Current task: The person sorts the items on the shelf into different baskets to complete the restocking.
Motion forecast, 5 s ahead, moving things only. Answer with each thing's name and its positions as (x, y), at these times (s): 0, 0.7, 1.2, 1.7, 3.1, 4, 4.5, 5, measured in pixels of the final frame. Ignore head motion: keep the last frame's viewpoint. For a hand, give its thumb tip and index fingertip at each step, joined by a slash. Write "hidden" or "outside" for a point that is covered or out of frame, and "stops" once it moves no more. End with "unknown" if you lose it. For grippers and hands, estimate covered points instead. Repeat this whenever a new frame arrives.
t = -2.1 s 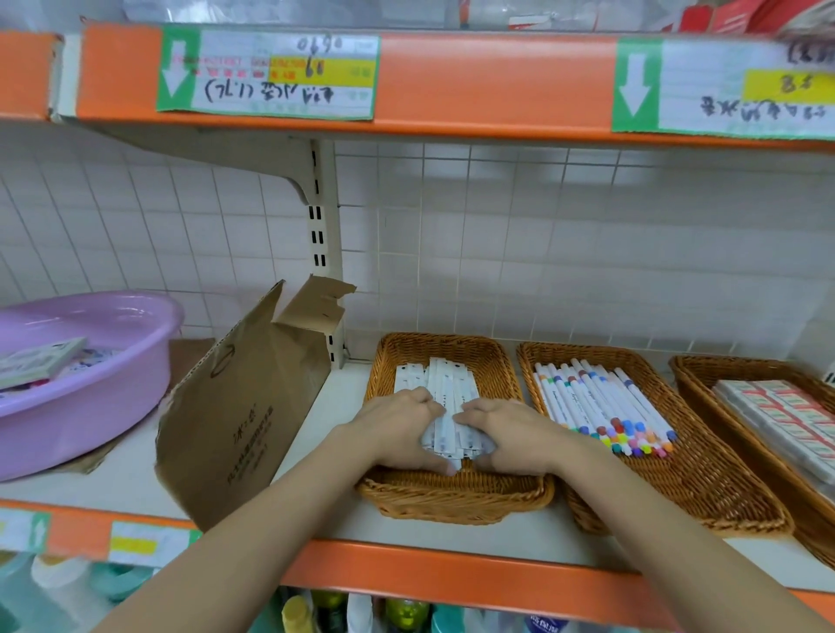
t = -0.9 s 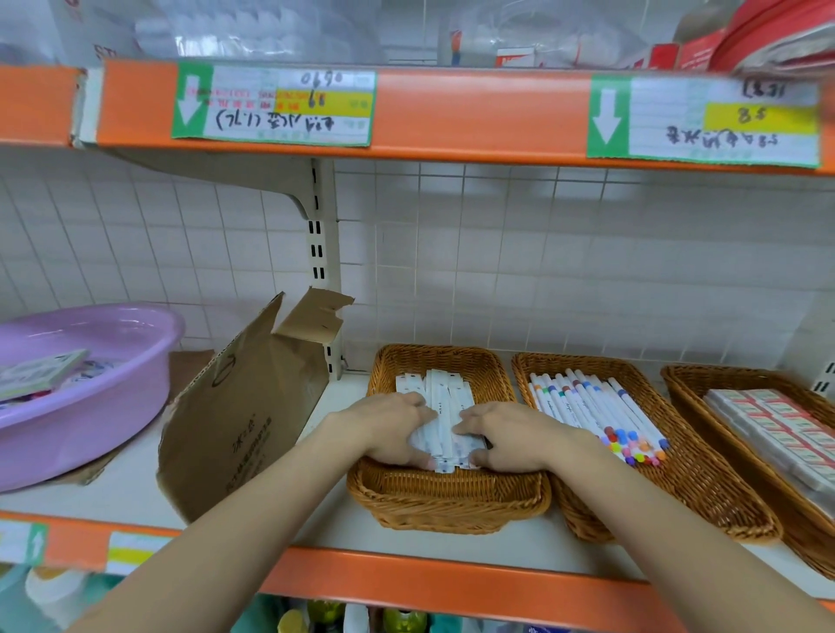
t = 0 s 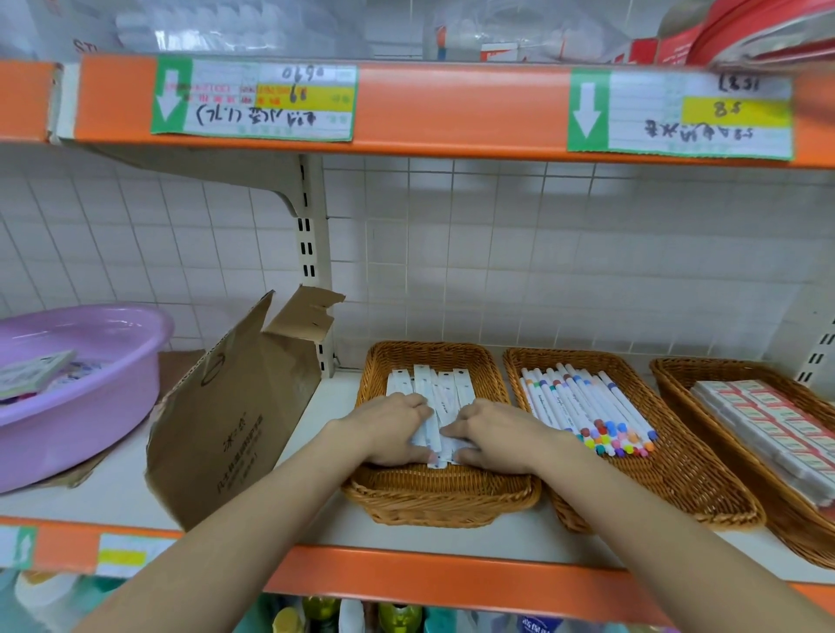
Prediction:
left hand: (441, 455)/(436, 404) (439, 450)/(442, 403) (430, 449)/(426, 411) (415, 448)/(428, 413) (431, 454)/(433, 409) (427, 448)/(425, 403) (421, 440)/(435, 403) (431, 446)/(432, 404)
right hand: (450, 450)/(437, 421) (450, 447)/(444, 416) (430, 452)/(424, 409) stops

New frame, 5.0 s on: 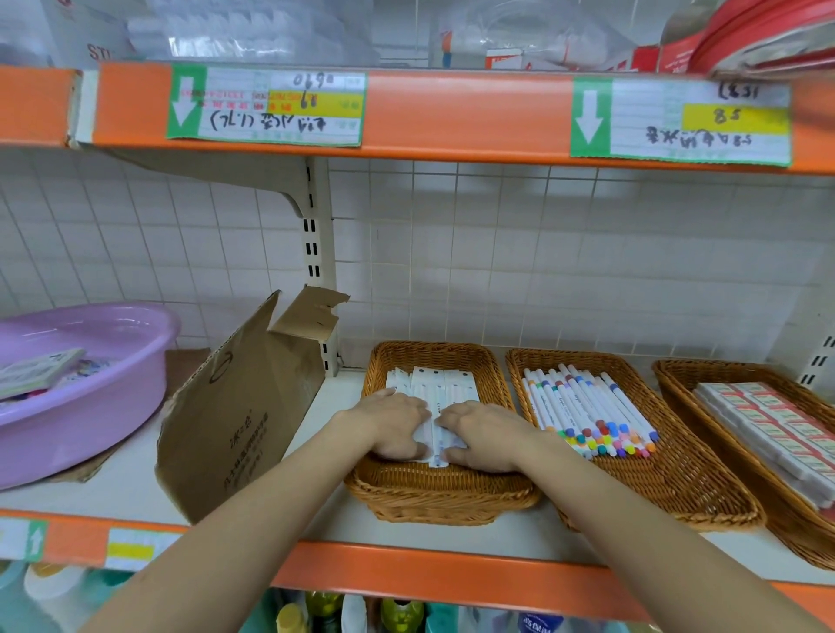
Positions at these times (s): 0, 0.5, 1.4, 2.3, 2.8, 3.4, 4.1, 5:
bunch of slim white packets: (434, 411) (432, 412) (436, 414) (439, 410) (432, 413) (435, 415) (452, 410) (444, 415)
left hand: (434, 445)/(435, 403) (426, 450)/(409, 405) (415, 457)/(403, 418) (446, 453)/(440, 407) (403, 454)/(411, 408) (402, 453)/(391, 432) (461, 437)/(449, 409) (633, 440)/(614, 378)
right hand: (437, 450)/(430, 412) (432, 448)/(426, 409) (461, 456)/(452, 415) (454, 458)/(449, 417) (447, 459)/(434, 411) (476, 449)/(466, 434) (495, 433)/(479, 405) (622, 438)/(590, 394)

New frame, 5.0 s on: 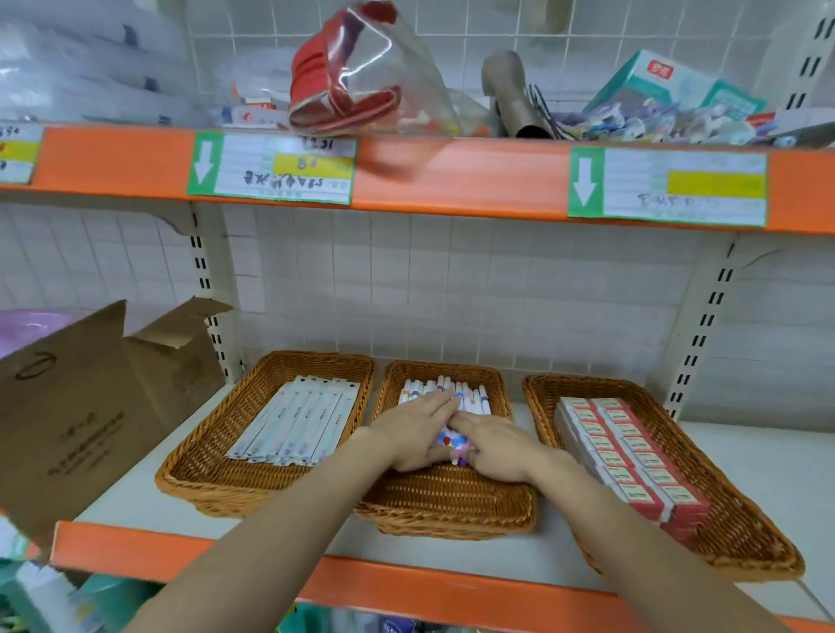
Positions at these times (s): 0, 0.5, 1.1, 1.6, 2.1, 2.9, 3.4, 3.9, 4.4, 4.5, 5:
left hand: (462, 448)/(462, 389) (452, 445)/(446, 398) (442, 444)/(425, 388) (428, 446)/(433, 403) (424, 450)/(438, 398) (427, 448)/(430, 398) (419, 431)/(415, 395) (421, 435)/(414, 398) (417, 445)/(419, 402) (421, 460)/(424, 401) (437, 449)/(432, 399)
right hand: (457, 446)/(441, 404) (455, 445)/(456, 404) (453, 446)/(456, 401) (450, 437)/(445, 401) (463, 439)/(461, 403) (462, 445)/(465, 411) (467, 442)/(471, 416) (459, 438)/(454, 407) (470, 450)/(465, 414) (471, 460)/(465, 414) (452, 452)/(453, 403)

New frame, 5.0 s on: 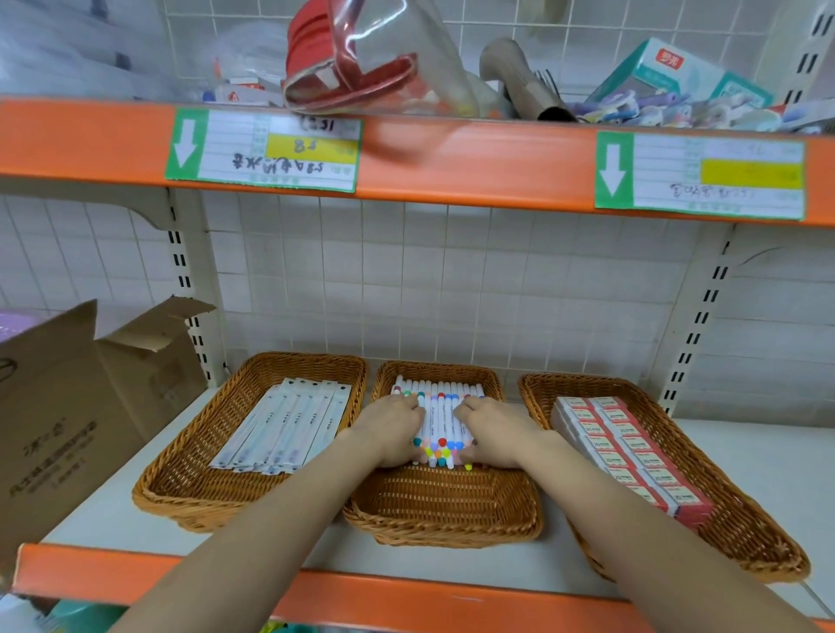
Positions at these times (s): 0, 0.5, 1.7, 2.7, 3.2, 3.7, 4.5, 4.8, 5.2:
bunch of white markers with colored ends: (440, 422) (449, 419) (422, 421) (426, 421) (432, 422) stops
left hand: (434, 453)/(427, 401) (456, 455)/(457, 401) (395, 450)/(402, 392) (399, 446)/(401, 410) (419, 443)/(409, 405) (413, 436)/(390, 405) (397, 451)/(410, 410) (397, 459)/(412, 408) (398, 448)/(402, 409)
right hand: (450, 456)/(449, 405) (467, 457)/(454, 404) (424, 454)/(423, 404) (445, 459)/(433, 404) (451, 459)/(442, 407) (450, 457)/(443, 408) (470, 453)/(452, 405) (481, 454)/(457, 406) (479, 443)/(460, 406)

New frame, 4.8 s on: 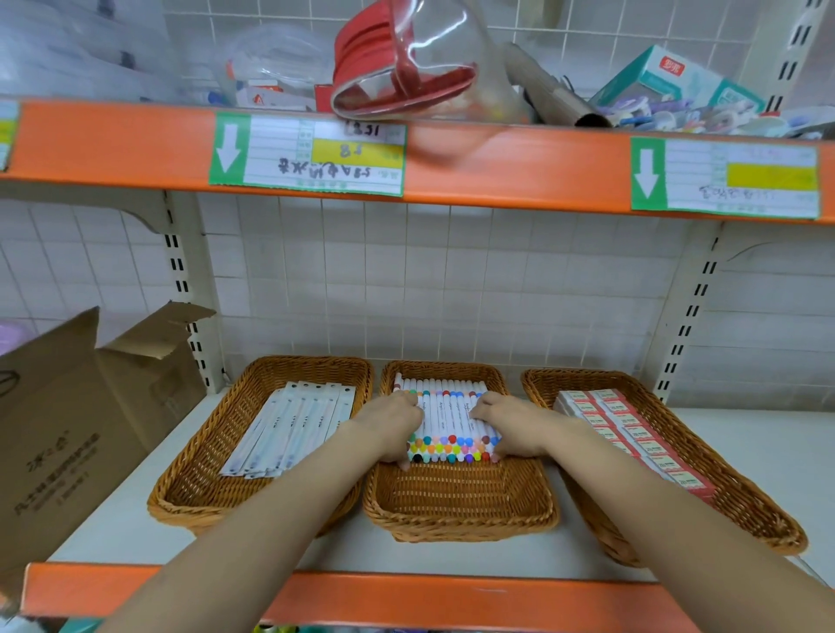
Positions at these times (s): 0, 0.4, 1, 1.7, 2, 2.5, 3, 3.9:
bunch of white markers with colored ends: (446, 420) (448, 420) (450, 420) (461, 418) (450, 418) (432, 420) stops
left hand: (407, 458)/(419, 407) (407, 448)/(409, 408) (433, 438)/(427, 414) (461, 432)/(445, 419) (445, 439)/(436, 409) (414, 442)/(406, 402) (412, 448)/(417, 406) (429, 449)/(427, 400)
right hand: (490, 449)/(463, 404) (488, 439)/(467, 404) (462, 444)/(454, 402) (488, 439)/(468, 407) (471, 440)/(460, 401) (456, 443)/(440, 401) (480, 453)/(456, 404) (462, 455)/(447, 402)

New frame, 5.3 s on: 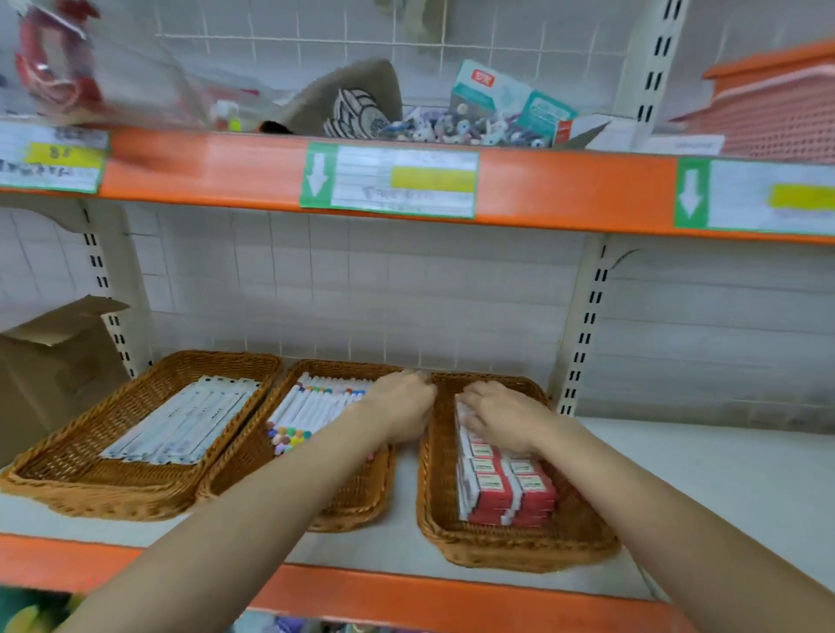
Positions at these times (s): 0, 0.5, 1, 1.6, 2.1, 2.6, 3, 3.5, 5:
stack of small red and white boxes: (502, 467) (499, 455) stops
left hand: (429, 399)/(426, 388) (477, 402)/(458, 397) (494, 418)/(488, 430) (501, 449)/(511, 458) (496, 508)/(480, 484) (476, 495)/(474, 479) (494, 497)/(473, 477) (490, 493)/(476, 472) (474, 479)/(466, 470)
right hand: (458, 411)/(453, 387) (508, 413)/(502, 419) (504, 430)/(492, 434) (511, 459)/(498, 459) (523, 500)/(517, 470) (531, 500)/(517, 474) (516, 516)/(523, 469) (501, 509)/(526, 458) (555, 519)/(541, 499)

